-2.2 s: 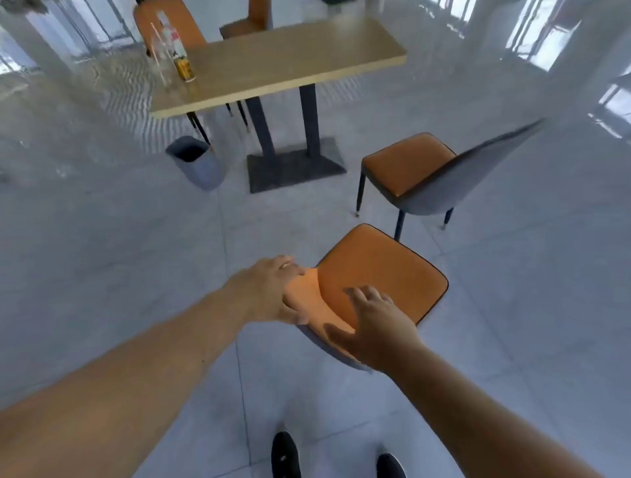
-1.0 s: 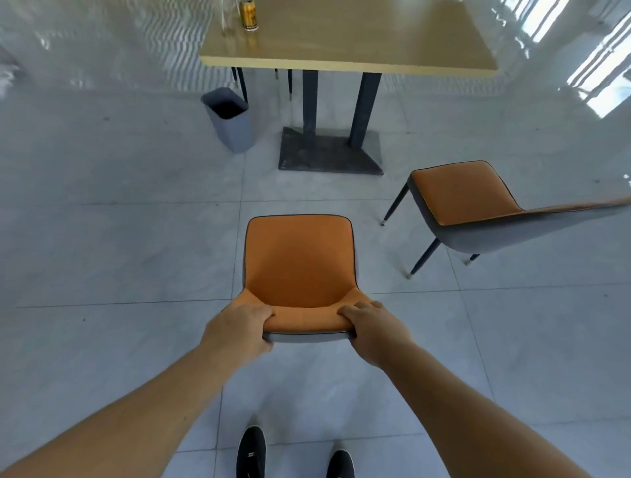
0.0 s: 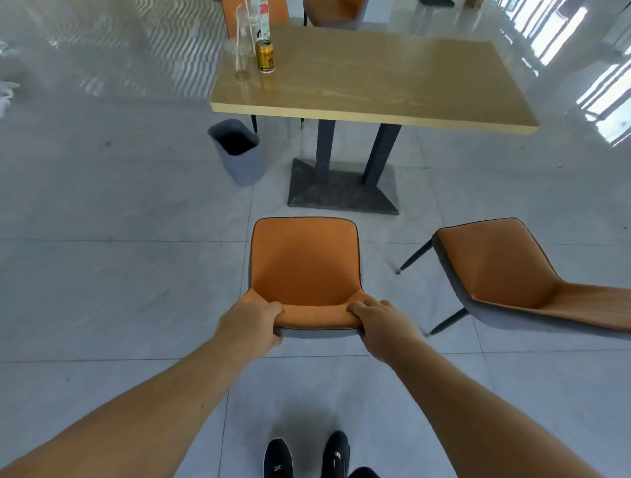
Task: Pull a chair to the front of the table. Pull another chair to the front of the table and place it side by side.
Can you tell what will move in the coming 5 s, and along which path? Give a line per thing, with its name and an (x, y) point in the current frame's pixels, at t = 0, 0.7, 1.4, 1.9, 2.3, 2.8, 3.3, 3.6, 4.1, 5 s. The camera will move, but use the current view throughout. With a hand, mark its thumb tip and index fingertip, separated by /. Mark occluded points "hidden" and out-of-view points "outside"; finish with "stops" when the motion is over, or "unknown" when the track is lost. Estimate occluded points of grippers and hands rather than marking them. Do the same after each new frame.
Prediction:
orange chair with grey back: (306, 279) (308, 201) (315, 197) (315, 197) (315, 197) (315, 197) (315, 197) (315, 197) (315, 197) (321, 171)
orange chair with grey back: (513, 281) (513, 281) (513, 281) (513, 281) (529, 279) (534, 285) (523, 259) (492, 225) (460, 179) (455, 162)
left hand: (284, 329)/(285, 309) (292, 196)/(293, 186) (450, 138)/(433, 124) outside outside outside outside/(615, 284) (561, 250)/(546, 235) (496, 191)/(483, 178) (348, 189)/(347, 179)
right hand: (360, 323)/(347, 310) (352, 195)/(342, 190) (468, 146)/(486, 131) outside outside outside outside (598, 245)/(582, 233) (528, 187)/(518, 179) (472, 184)/(468, 182)

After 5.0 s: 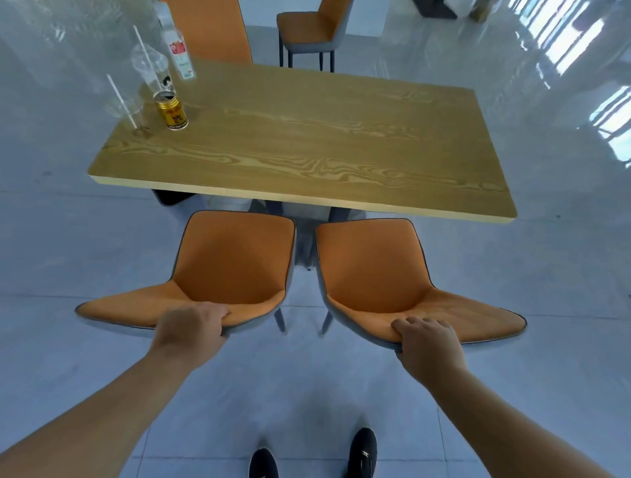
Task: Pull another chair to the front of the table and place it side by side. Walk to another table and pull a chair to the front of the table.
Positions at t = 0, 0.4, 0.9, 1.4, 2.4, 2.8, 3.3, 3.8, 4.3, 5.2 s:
orange chair with grey back: (217, 281) (225, 284) (200, 301) stops
orange chair with grey back: (389, 286) (371, 296) (368, 317) stops
orange chair with grey back: (314, 27) (314, 27) (314, 27) (314, 27) (314, 27) (314, 27) (314, 27) (314, 27) (314, 27) (320, 42)
left hand: (218, 343)/(217, 328) (220, 347)/(226, 334) (350, 240)/(316, 210) outside outside outside outside outside outside outside
right hand: (398, 340)/(396, 330) (350, 352)/(348, 347) (395, 251)/(416, 229) unknown

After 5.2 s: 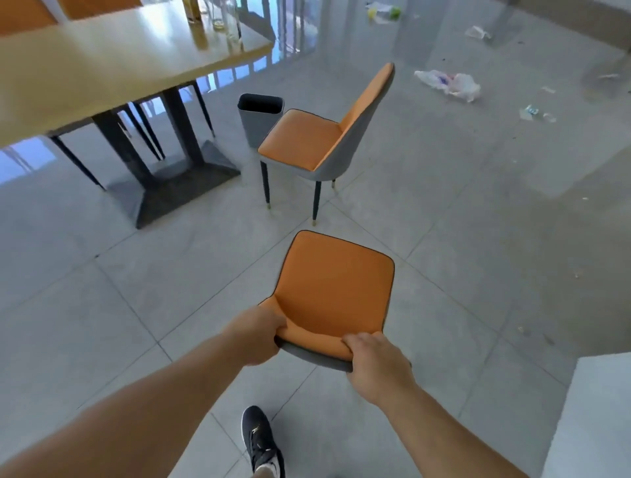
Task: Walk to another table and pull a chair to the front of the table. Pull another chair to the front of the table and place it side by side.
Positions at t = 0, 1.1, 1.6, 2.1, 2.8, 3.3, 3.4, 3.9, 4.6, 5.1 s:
orange chair with grey back: (330, 301) (143, 220) (132, 215) (126, 209) (126, 209) (126, 209) (126, 209) (126, 209) (126, 209) (118, 218)
orange chair with grey back: (320, 138) (320, 138) (320, 138) (320, 138) (320, 138) (325, 117) (326, 121) (298, 126) (224, 114) (232, 115)
left hand: (276, 332)/(282, 333) (73, 203)/(78, 194) (80, 172)/(61, 183) (229, 25)/(209, 23) (388, 57)/(363, 58) (394, 78)/(371, 80) (385, 83)/(370, 81) (340, 91)/(336, 90) (237, 85)/(228, 79) (149, 135)/(141, 136)
right hand: (352, 361)/(344, 352) (134, 165)/(128, 164) (102, 158)/(105, 149) (239, 26)/(247, 11) (399, 48)/(397, 38) (395, 70)/(380, 61) (393, 76)/(377, 68) (347, 84)/(337, 89) (253, 76)/(245, 77) (234, 98)/(231, 94)

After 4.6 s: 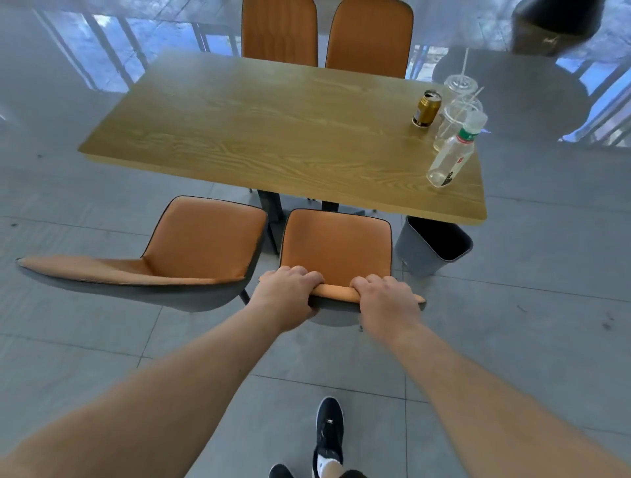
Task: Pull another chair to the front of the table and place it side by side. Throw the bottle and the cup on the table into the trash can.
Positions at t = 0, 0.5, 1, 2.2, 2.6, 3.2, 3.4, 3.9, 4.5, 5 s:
orange chair with grey back: (182, 261) (157, 239) (138, 243) (223, 229) stops
orange chair with grey back: (337, 264) (342, 279) (328, 280) (344, 289) stops
left hand: (319, 305)/(324, 282) (161, 285)/(160, 276) (150, 290)/(141, 289) (587, 188)/(545, 105) outside outside outside outside (544, 77)/(492, 90) (471, 125)/(451, 141)
right hand: (361, 304)/(354, 294) (293, 321)/(300, 309) (272, 311)/(271, 312) outside outside outside outside outside (584, 42)/(539, 22) (483, 115)/(448, 91)

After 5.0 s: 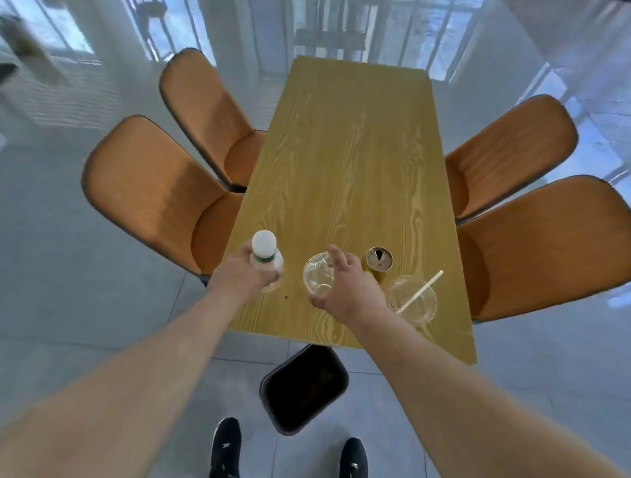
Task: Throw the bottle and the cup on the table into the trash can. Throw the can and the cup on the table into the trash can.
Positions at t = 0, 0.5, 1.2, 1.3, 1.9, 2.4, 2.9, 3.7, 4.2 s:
clear bottle with white cap: (265, 256) (237, 368) (271, 400) (275, 398) (301, 393) (327, 387) (327, 387) hidden hidden
clear lidded plastic cup: (321, 275) (325, 349) (324, 391) (324, 386) hidden hidden hidden hidden hidden
clear plastic cup with white straw: (411, 301) (411, 301) (411, 301) (411, 301) (411, 301) (411, 301) (397, 306) (325, 395) (323, 379)
gold drink can: (378, 262) (378, 262) (378, 262) (378, 262) (378, 262) (378, 262) (352, 289) (255, 402) (277, 393)
left hand: (283, 271)/(262, 249) (258, 397)/(237, 362) (288, 417)/(268, 390) (290, 411)/(271, 387) (312, 415)/(290, 384) (389, 281)/(360, 235) (367, 307)/(354, 275) (270, 424)/(250, 389) (288, 407)/(273, 384)
right hand: (310, 296)/(333, 241) (303, 402)/(333, 320) (309, 425)/(327, 368) (311, 417)/(328, 366) (326, 416)/(342, 379) (403, 327)/(443, 275) (381, 326)/(407, 282) (302, 426)/(335, 366) (305, 399)/(333, 358)

